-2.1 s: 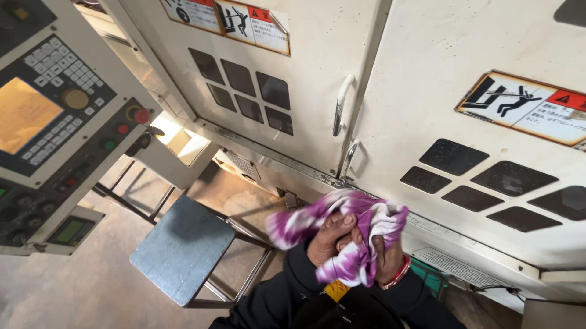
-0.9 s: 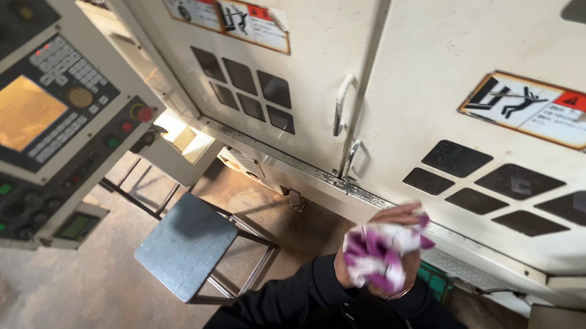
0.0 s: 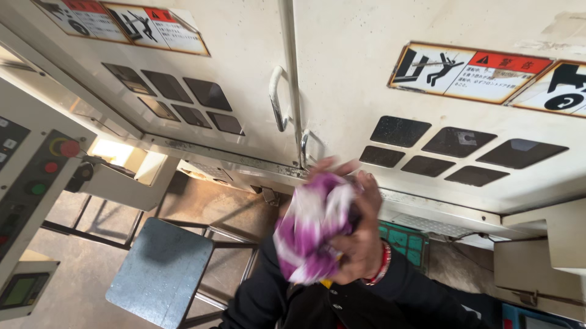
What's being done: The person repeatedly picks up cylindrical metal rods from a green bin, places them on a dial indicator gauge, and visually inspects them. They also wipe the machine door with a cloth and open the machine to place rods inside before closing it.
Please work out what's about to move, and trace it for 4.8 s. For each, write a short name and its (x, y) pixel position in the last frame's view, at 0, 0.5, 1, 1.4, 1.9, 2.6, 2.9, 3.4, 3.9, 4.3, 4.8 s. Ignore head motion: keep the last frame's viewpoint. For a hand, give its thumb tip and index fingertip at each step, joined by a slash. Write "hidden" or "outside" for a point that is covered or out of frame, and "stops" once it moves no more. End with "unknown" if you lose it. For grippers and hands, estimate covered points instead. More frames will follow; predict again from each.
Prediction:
purple and white cloth: (313, 228) (499, 90) (409, 58) (349, 124) (328, 73) outside outside outside (119, 89) (214, 100) (233, 182)
left hand: (307, 206)/(336, 172) (310, 206)/(353, 194) (304, 209)/(331, 215) (297, 215)/(314, 216) (300, 204)/(301, 185) (223, 11)/outside outside outside (196, 102)/(168, 98) (266, 135)/(263, 121) (270, 163)/(291, 165)
right hand: (321, 273)/(333, 238) (458, 125)/(502, 112) (389, 84)/(413, 63) (331, 145)/(325, 137) (323, 100)/(325, 95) (331, 142)/(329, 132) (332, 120)/(327, 119) (335, 117)/(332, 122) (332, 120)/(329, 131) (331, 124)/(325, 130) (267, 181)/(279, 157)

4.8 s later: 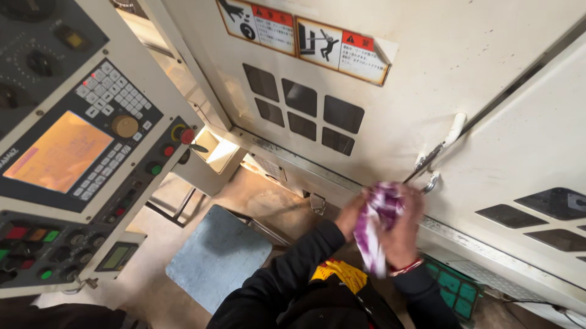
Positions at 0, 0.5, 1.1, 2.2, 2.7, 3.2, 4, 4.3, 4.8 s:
purple and white cloth: (378, 222) (385, 289) (420, 296) (231, 291) (253, 310) stops
left hand: (366, 189)/(382, 193) (387, 251)/(393, 234) (399, 270)/(413, 244) (256, 254)/(246, 235) (341, 287)/(343, 282) (363, 186)/(370, 181) (430, 152)/(431, 162) stops
right hand: (377, 214)/(399, 193) (368, 249)/(368, 218) (391, 243)/(388, 224) (426, 179)/(440, 170) (426, 178)/(421, 173) (425, 176)/(422, 173) (428, 173)/(428, 168) stops

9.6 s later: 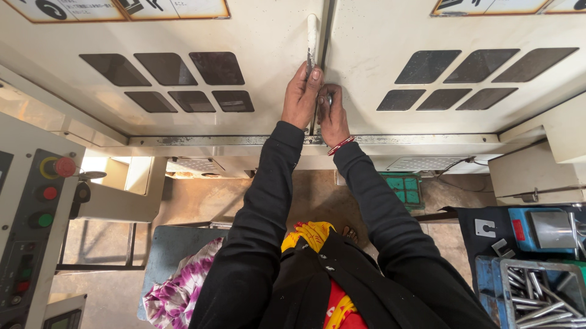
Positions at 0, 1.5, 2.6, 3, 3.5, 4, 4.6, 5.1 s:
left hand: (317, 71)/(323, 76) (318, 72)/(323, 77) (313, 81)/(308, 80) (304, 79)/(300, 78) (302, 74)/(299, 75) (304, 72)/(300, 73) stops
right hand: (321, 94)/(322, 90) (319, 96)/(323, 89) (319, 99)/(322, 88) (318, 99)/(322, 88) (318, 104)/(322, 81) (316, 104)/(322, 79) (306, 167)/(306, 162) (323, 183)/(326, 182)

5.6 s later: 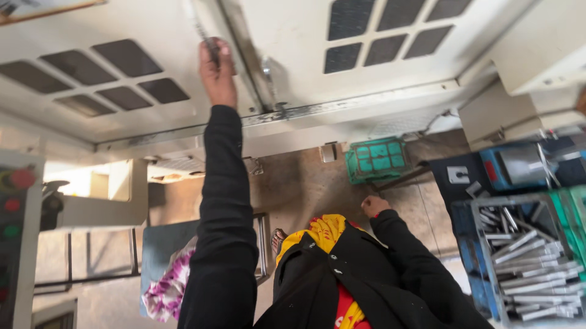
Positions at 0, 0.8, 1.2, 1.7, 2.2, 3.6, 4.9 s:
cylindrical metal rod: hidden hidden hidden (543, 249) (561, 233) (317, 155) (272, 159)
cylindrical metal rod: hidden hidden hidden (550, 249) (564, 240) (324, 154) (273, 152)
left hand: (224, 40)/(222, 37) (225, 51)/(213, 42) (223, 55)/(212, 47) (230, 92)/(220, 81) (301, 165)/(307, 166) (316, 163)/(317, 144) (255, 143)/(264, 132)
right hand: (353, 197)/(356, 196) (513, 228)/(545, 231) (512, 230)/(531, 226) (546, 242)/(573, 247) (568, 226)/outside (317, 163)/(314, 159) (308, 155)/(298, 141)

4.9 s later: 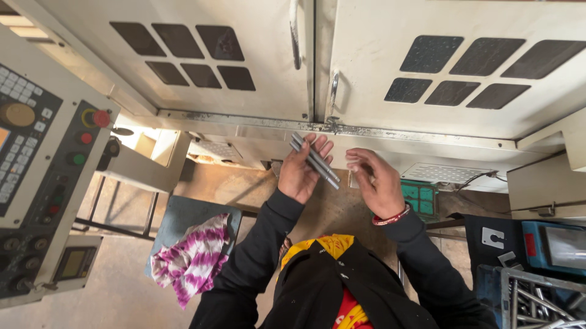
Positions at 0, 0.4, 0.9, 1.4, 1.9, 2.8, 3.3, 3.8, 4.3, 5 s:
sliding machine door with long handle: (186, 32) (186, 32) (186, 32) (186, 32) (186, 32) (171, 12) (118, 6) (65, 13) (58, 12) (58, 12)
cylindrical metal rod: (314, 164) (335, 160) (305, 149) (318, 154) (319, 147) (290, 60) (241, 63) (177, 66) (191, 111) hidden
cylindrical metal rod: (318, 158) (342, 154) (320, 147) (323, 146) (330, 160) (347, 79) stops
left hand: (304, 145)/(315, 138) (340, 161)/(348, 147) (297, 136)/(303, 124) (302, 134)/(309, 128) (322, 143)/(328, 132) (301, 57)/(307, 59) (251, 57)/(259, 58) (183, 53)/(185, 46) (163, 77)/(159, 71) (263, 208)/(260, 211)
right hand: (353, 170)/(347, 153) (335, 175)/(334, 168) (333, 168)/(336, 149) (327, 163)/(331, 140) (323, 167)/(323, 156) (336, 79)/(337, 87) (334, 77)/(335, 87) stops

